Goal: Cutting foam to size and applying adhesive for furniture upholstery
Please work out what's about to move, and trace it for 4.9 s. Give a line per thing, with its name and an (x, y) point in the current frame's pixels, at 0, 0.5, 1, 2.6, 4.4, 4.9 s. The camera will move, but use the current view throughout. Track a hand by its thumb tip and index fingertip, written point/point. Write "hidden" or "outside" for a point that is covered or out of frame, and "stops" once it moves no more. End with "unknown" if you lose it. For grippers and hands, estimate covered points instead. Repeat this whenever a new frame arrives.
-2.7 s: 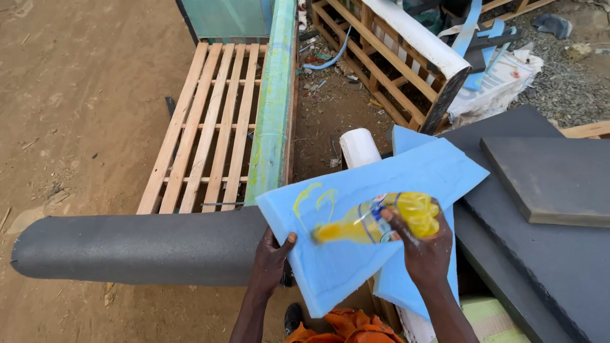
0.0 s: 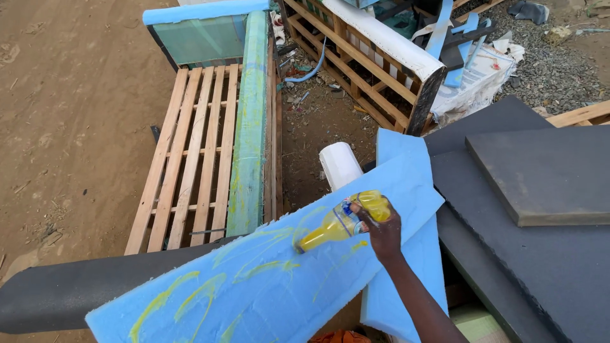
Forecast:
long light-blue foam sheet: hidden hidden (286, 256) (288, 229) hidden hidden
plastic bottle of yellow glue: (347, 219) (374, 243) (342, 203) (314, 244) (383, 206) (432, 275)
right hand: (360, 203)/(371, 198) (386, 233)/(396, 227) (353, 195)/(361, 187) (307, 245)/(332, 225) (391, 202)/(407, 197) (439, 272)/(465, 273)

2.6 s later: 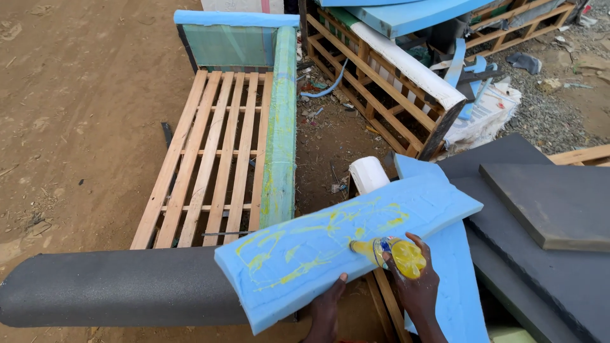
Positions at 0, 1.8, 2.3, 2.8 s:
long light-blue foam sheet: (348, 238) hidden hidden (283, 238)
plastic bottle of yellow glue: (391, 254) (443, 224) (486, 295) (480, 284)
right hand: (386, 254)/(407, 237) (454, 221)/(467, 217) (494, 292)/(521, 294) (479, 278)/(511, 285)

